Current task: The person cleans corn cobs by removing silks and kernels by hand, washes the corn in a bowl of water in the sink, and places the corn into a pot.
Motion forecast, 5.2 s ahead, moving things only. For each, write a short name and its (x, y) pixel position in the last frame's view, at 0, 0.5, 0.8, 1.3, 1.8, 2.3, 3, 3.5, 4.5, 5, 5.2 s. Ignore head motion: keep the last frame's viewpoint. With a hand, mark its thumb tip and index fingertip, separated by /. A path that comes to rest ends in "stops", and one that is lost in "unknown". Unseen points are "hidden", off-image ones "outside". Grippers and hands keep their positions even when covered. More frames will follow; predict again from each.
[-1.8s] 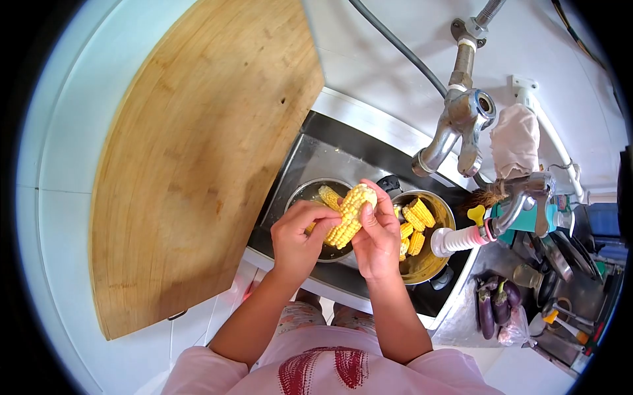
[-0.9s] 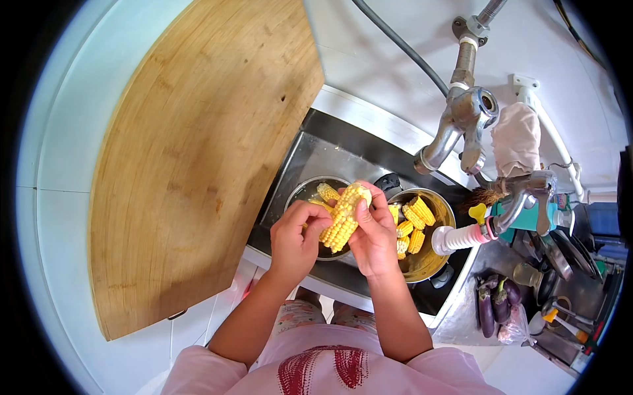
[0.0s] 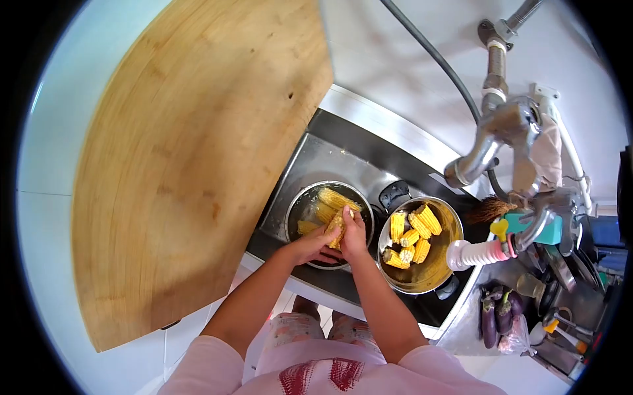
short pale-yellow corn piece: (337, 227) (299, 215) (304, 220) (340, 241) (367, 248) (374, 237) (381, 237) (384, 239) (374, 244) (373, 252) (375, 252)
left hand: (337, 228)/(336, 227) (293, 213)/(303, 219) (293, 214)/(315, 221) (328, 253)/(324, 236) (323, 241)/(319, 240) (350, 259)/(349, 255) (319, 241)/(317, 243) (334, 253)/(331, 240) (339, 243)/(329, 233) (340, 235)/(337, 235) (346, 252)/(340, 253)
right hand: (348, 206)/(342, 206) (310, 227)/(312, 217) (323, 205)/(310, 197) (353, 220)/(346, 198) (382, 236)/(377, 202) (384, 231)/(383, 208) (407, 218)/(391, 216) (403, 222)/(394, 219) (395, 242)/(381, 224) (379, 257)/(381, 227) (379, 259)/(379, 218)

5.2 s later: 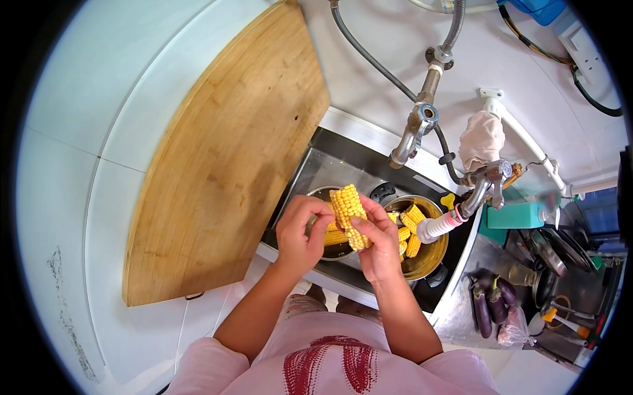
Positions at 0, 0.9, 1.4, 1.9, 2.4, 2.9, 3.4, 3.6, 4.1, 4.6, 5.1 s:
short pale-yellow corn piece: (351, 217) (350, 216) (364, 222) (362, 223) (367, 218) (368, 210) (369, 206) (368, 206) (369, 209) stops
left hand: (330, 214)/(326, 213) (313, 202)/(312, 201) (335, 208)/(331, 199) (343, 202)/(345, 194) (343, 207)/(345, 206) (342, 219)/(330, 217) (355, 219)/(353, 213) (356, 219)/(354, 214) (339, 199)/(336, 196) (353, 216)/(349, 207) (349, 218)/(350, 213)
right hand: (353, 220)/(355, 196) (341, 232)/(357, 196) (384, 205)/(359, 196) (371, 207)/(359, 199) (371, 201)/(357, 196) (379, 193)/(366, 190) (376, 196)/(374, 185) (379, 195)/(375, 184) (387, 194)/(365, 186) (377, 198)/(369, 190) (373, 198)/(370, 191)

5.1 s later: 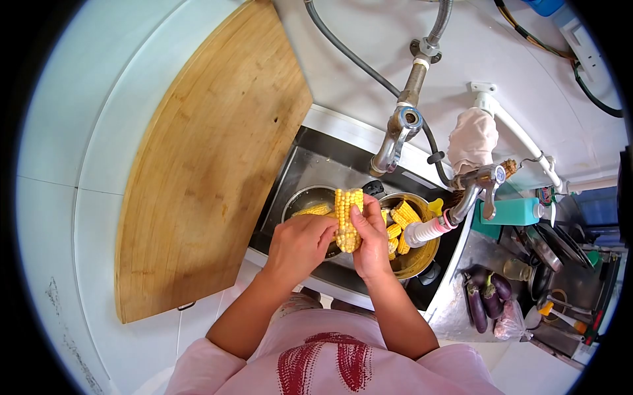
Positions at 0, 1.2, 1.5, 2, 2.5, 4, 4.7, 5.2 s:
short pale-yellow corn piece: (348, 219) (355, 234) (294, 327) (354, 247) (356, 237) (346, 251) (356, 243) (355, 244)
left hand: (331, 227)/(331, 223) (311, 202)/(309, 200) (316, 204)/(315, 203) (321, 214)/(318, 212) (314, 228)/(309, 212) (320, 227)/(320, 222) (329, 246)/(331, 245) (331, 243)/(332, 236)
right hand: (356, 206)/(353, 197) (367, 221)/(340, 210) outside/(268, 315) (341, 252)/(337, 234) (350, 236)/(352, 221) (342, 257)/(335, 228) (343, 263)/(349, 220) (348, 267)/(352, 220)

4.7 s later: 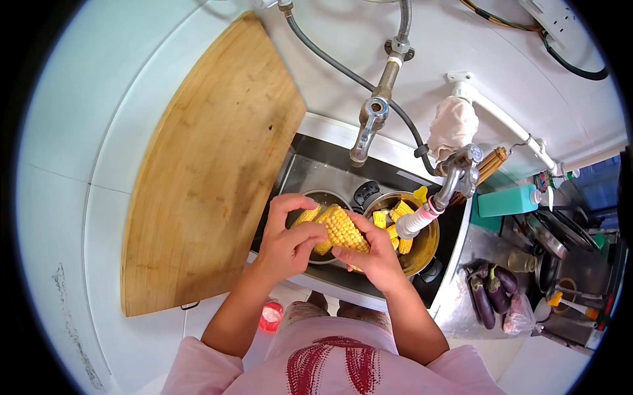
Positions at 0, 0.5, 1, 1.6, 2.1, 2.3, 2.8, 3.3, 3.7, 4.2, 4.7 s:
short pale-yellow corn piece: (345, 233) (344, 234) (345, 233) (346, 227) (346, 230) (346, 229) (351, 226) (351, 218) (350, 219) (349, 221) (347, 215)
left hand: (319, 236)/(319, 234) (321, 234)/(320, 225) (318, 238)/(315, 238) (325, 228)/(324, 217) (306, 214)/(304, 214) (315, 222)/(312, 221) (328, 216)/(330, 216) (321, 208)/(320, 208) (327, 212)/(330, 199) (322, 219)/(322, 215) (321, 225)/(320, 219)
right hand: (333, 252)/(338, 212) (337, 256)/(340, 212) (347, 241)/(345, 206) (334, 245)/(341, 211) (335, 250)/(342, 210) (334, 248)/(343, 209) (340, 243)/(349, 206) (341, 239)/(349, 201) (346, 245)/(349, 200) (336, 242)/(345, 201) (340, 225)/(349, 191)

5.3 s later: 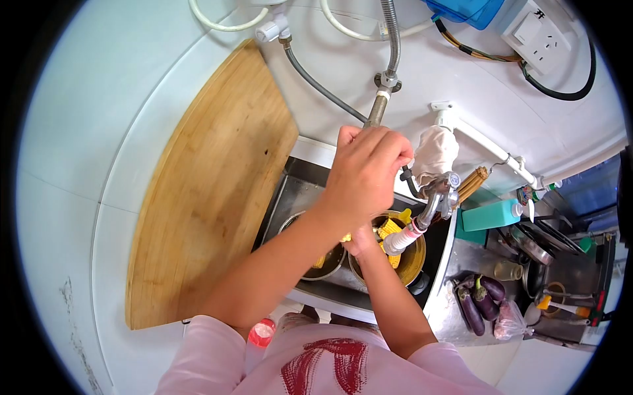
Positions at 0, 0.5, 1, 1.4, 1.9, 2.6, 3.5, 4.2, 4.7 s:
short pale-yellow corn piece: (346, 237) (347, 199) (341, 199) (335, 193) (331, 228) (384, 250) stops
long yellow corn cob: (325, 254) (325, 254) (325, 254) (325, 254) (325, 254) (325, 254) (296, 215) (277, 198) (280, 205)
yellow corn cob with pale tip: (303, 236) (303, 236) (303, 236) (303, 236) (303, 236) (297, 230) (291, 235) (285, 222) (285, 222)
metal faucet lever: (374, 158) (374, 169) (374, 169) (374, 169) (357, 164) (372, 170) stops
left hand: (401, 153)/(404, 154) (359, 143)/(352, 138) (347, 221)/(346, 197) (310, 198)/(308, 170) (363, 180)/(373, 138) (298, 260)/(297, 247) (293, 242)/(292, 237) (298, 236)/(295, 217) (294, 231)/(292, 230)
right hand: (348, 194)/(333, 191) (327, 197)/(338, 177) (330, 204)/(335, 178) (324, 202)/(339, 185) (322, 236)/(333, 221) (376, 253)/(391, 246) (316, 247)/(313, 247) (317, 238)/(304, 237) (309, 243)/(310, 234)

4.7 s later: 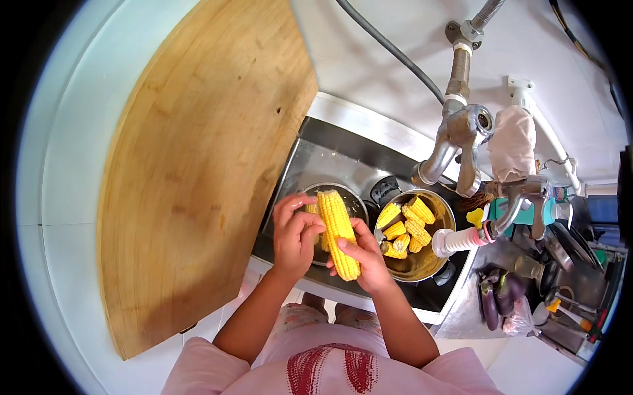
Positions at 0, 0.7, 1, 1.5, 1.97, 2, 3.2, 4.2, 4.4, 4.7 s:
long yellow corn cob: (338, 235) (339, 225) (339, 231) (343, 234) (359, 229) (359, 230) (335, 210) (330, 244) (329, 249) (334, 251)
yellow corn cob with pale tip: (312, 211) (312, 211) (312, 211) (312, 211) (312, 211) (312, 211) (308, 211) (311, 228) (312, 233) (313, 243)
left hand: (319, 222)/(316, 222) (315, 221)/(312, 217) (297, 210)/(294, 209) (300, 210)/(301, 213) (339, 259)/(336, 243) (341, 261)/(340, 242) (317, 216)/(304, 210) (323, 213)/(321, 211) (321, 214)/(319, 214) (319, 208)/(321, 207)
right hand: (340, 241)/(338, 225) (328, 250)/(347, 214) (330, 254)/(344, 219) (349, 244)/(337, 224) (372, 224)/(341, 225) (372, 225)/(341, 226) (327, 231)/(346, 213) (320, 241)/(323, 238) (335, 234)/(323, 239) (345, 239)/(325, 239)

